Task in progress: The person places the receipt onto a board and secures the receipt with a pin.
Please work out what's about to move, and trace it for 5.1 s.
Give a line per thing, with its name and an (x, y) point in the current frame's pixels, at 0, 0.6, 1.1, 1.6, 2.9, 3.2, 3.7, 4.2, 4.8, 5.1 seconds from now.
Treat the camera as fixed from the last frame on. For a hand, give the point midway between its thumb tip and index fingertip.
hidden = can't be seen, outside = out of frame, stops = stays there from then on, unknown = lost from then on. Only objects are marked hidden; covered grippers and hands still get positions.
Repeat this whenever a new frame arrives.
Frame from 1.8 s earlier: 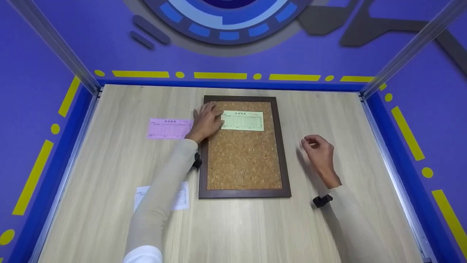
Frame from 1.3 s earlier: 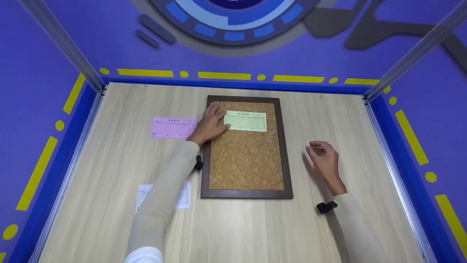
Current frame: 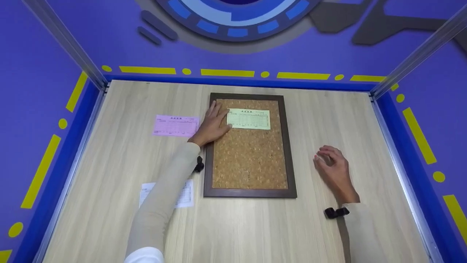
red push pin: hidden hidden hidden hidden hidden hidden (304, 140) (297, 133) (287, 126) (283, 123)
right hand: (319, 159) (318, 160) (318, 161) (318, 161) (320, 163) (317, 155) (307, 144) (300, 137) (289, 130) (286, 127)

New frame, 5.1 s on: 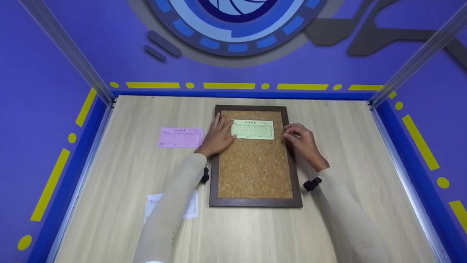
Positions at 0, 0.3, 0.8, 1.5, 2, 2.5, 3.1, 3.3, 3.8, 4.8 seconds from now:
red push pin: (284, 133) (280, 132) (277, 131) (272, 127) (270, 125) (264, 123) (256, 122) (253, 121) stops
right hand: (287, 137) (284, 137) (280, 135) (277, 132) (273, 128) (266, 126) (257, 126) (255, 125) stops

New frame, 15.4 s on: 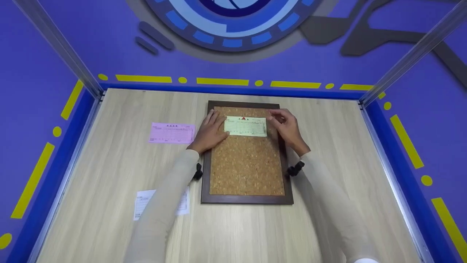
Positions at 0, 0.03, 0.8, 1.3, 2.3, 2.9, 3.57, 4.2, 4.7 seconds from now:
right hand: (271, 118) (272, 118) (284, 123) (282, 132) (280, 142) (284, 144) stops

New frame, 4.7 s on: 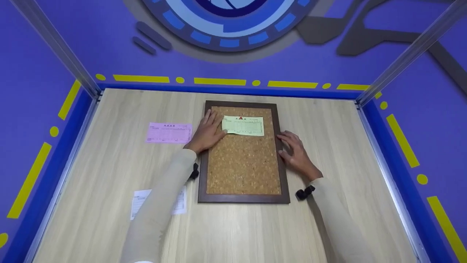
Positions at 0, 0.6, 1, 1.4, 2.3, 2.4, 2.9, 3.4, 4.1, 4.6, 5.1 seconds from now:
left hand: (227, 126) (219, 124) (207, 123) (200, 125) (182, 127) (179, 127) (169, 128) (164, 129) (156, 128) stops

